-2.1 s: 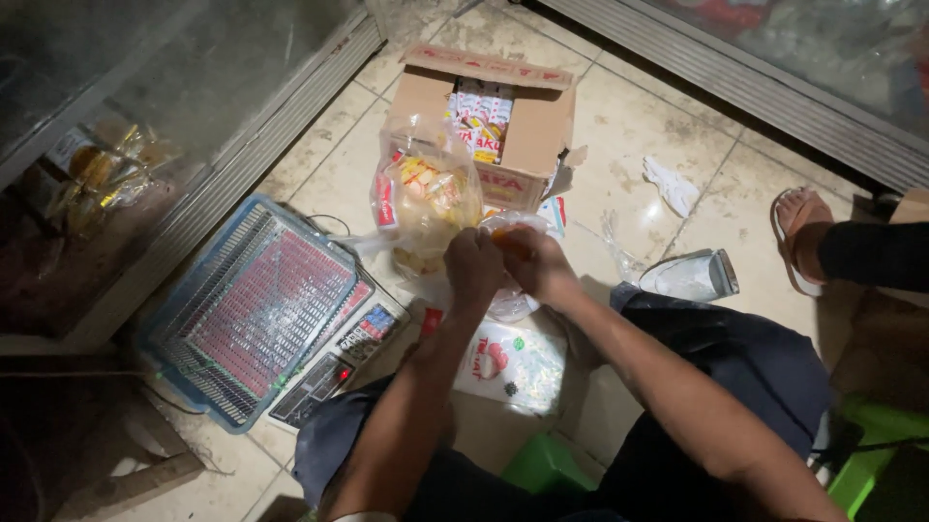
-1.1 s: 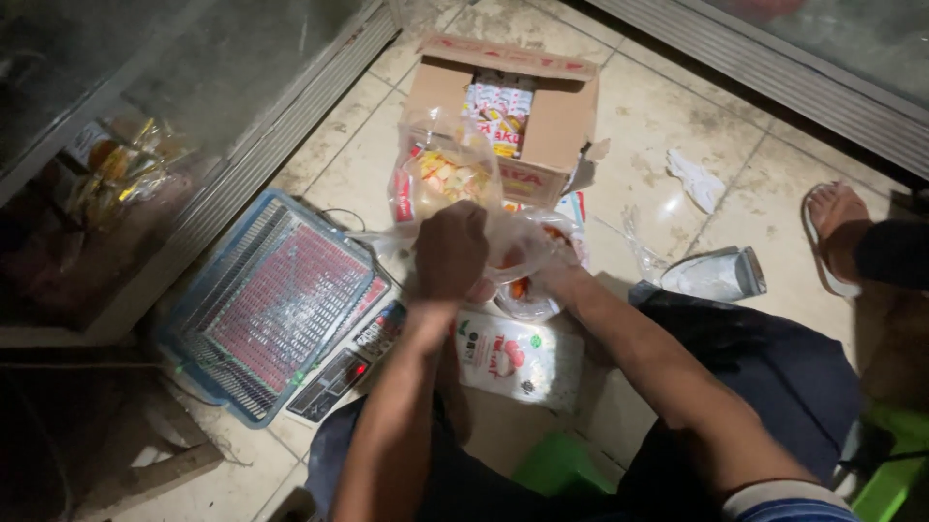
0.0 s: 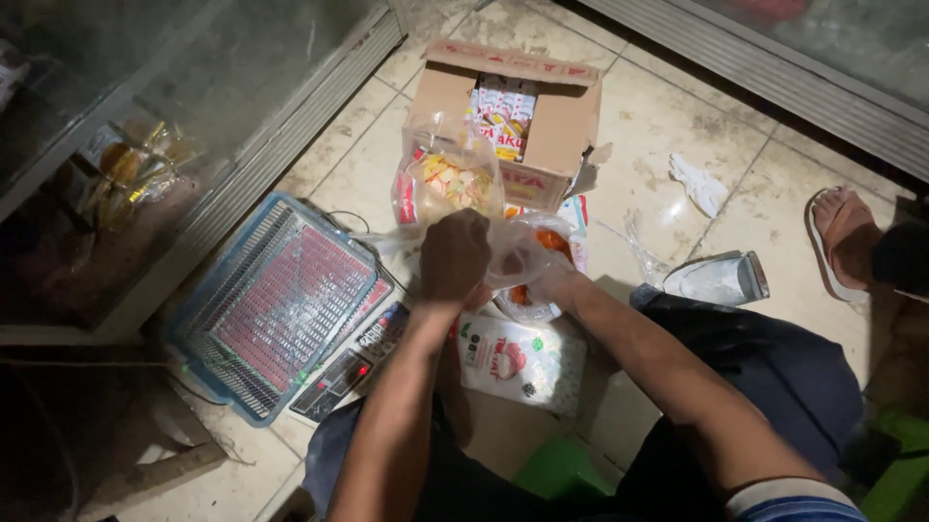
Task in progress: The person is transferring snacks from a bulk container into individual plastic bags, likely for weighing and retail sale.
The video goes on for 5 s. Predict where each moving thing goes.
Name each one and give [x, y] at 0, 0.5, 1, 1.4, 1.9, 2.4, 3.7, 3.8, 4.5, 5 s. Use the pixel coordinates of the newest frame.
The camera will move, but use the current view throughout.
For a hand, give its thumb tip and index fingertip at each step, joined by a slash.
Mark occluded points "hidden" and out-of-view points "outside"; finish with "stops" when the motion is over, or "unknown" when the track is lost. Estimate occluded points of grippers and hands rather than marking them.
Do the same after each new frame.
small clear plastic bag: [507, 258] [507, 261] [512, 272] [519, 270] [513, 278] [518, 274] stops
left hand: [478, 226]/[488, 232] [481, 230]/[488, 235] [488, 237]/[491, 241] [498, 246]/[496, 252] [493, 251]/[489, 256] [494, 247]/[491, 254] [497, 238]/[498, 252] stops
right hand: [521, 290]/[512, 248] [513, 279]/[518, 250] [520, 281]/[517, 255] [527, 256]/[518, 255] [534, 259]/[535, 253] [523, 265]/[524, 264] [540, 260]/[526, 247] [529, 268]/[515, 253] [522, 276]/[524, 262] [544, 253]/[532, 240]

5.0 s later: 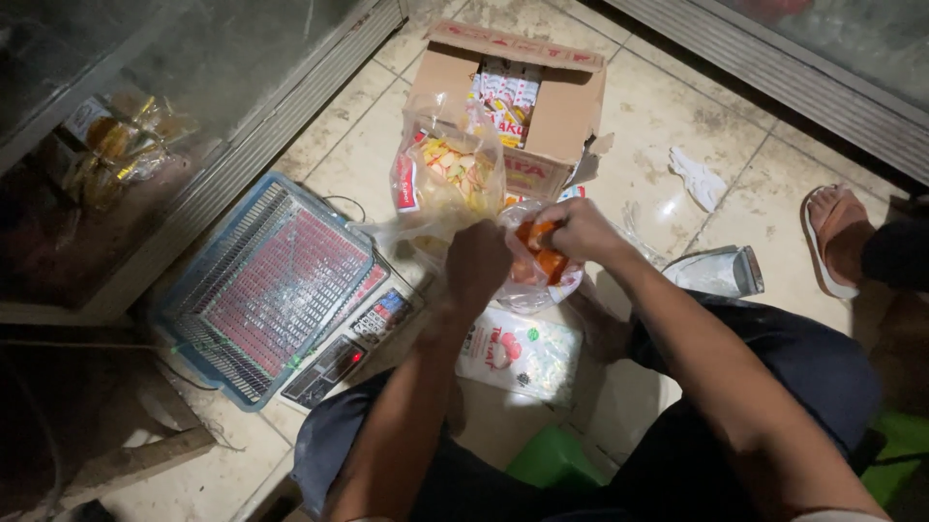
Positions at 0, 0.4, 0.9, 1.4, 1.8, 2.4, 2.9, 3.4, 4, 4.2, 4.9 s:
right hand: [546, 246]/[535, 232] [512, 267]/[504, 252] [545, 230]/[531, 228] [523, 259]/[512, 250] [527, 247]/[521, 248] [550, 244]/[538, 224] [513, 259]/[499, 249] [535, 270]/[519, 246] [522, 246]/[525, 253] [520, 242]/[507, 247] [512, 246]/[513, 230]

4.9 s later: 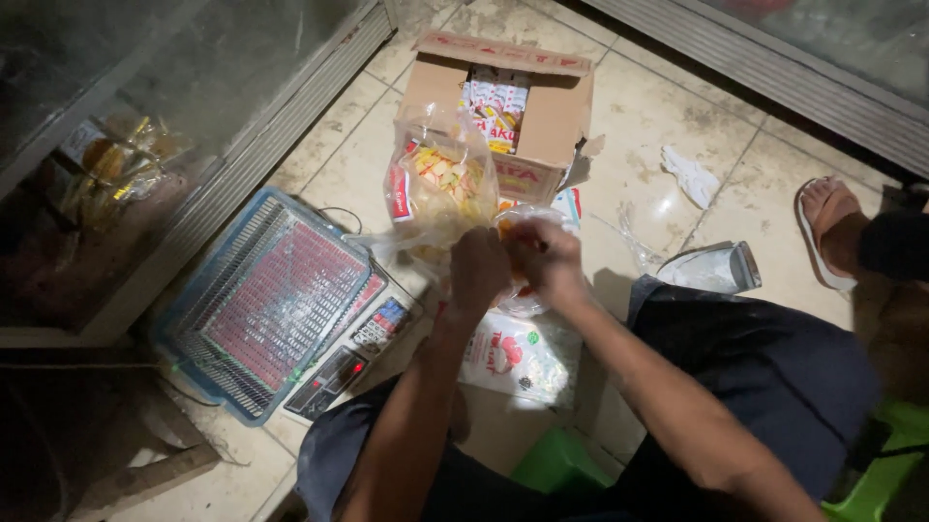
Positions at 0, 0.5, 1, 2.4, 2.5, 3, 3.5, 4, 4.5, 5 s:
small clear plastic bag: [512, 270] [511, 272] [520, 249] [499, 283] [500, 284] [504, 283] [513, 274] [518, 266] stops
left hand: [491, 227]/[497, 242] [492, 235]/[497, 248] [487, 235]/[491, 245] [463, 257]/[466, 259] [464, 257]/[467, 256] [473, 260]/[473, 255] [491, 244]/[488, 236] [501, 234]/[502, 234] [494, 232]/[502, 232] [492, 238]/[492, 238]
right hand: [505, 250]/[506, 235] [505, 258]/[504, 253] [548, 223]/[534, 217] [504, 274]/[497, 247] [514, 265]/[509, 252] [538, 266]/[535, 263] [520, 260]/[522, 262] [551, 236]/[546, 216] [526, 263]/[505, 247] [528, 259]/[532, 254]

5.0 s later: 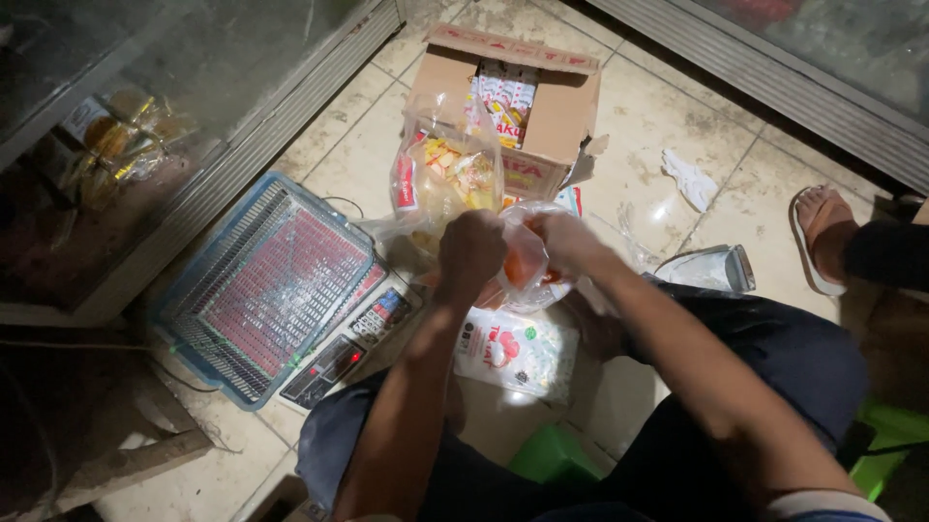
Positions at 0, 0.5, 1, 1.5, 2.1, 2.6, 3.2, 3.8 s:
left hand: [496, 229]/[496, 231] [498, 232]/[498, 228] [499, 228]/[500, 230] [506, 223]/[500, 227] [527, 219]/[510, 218] [527, 212]/[518, 220] [500, 226]/[498, 227] [473, 229]/[483, 234]
right hand: [530, 252]/[534, 248] [537, 254]/[534, 241] [521, 253]/[529, 255] [549, 236]/[544, 221] [539, 240]/[539, 225] [533, 241]/[527, 237] [541, 244]/[540, 247] [519, 278]/[521, 242]

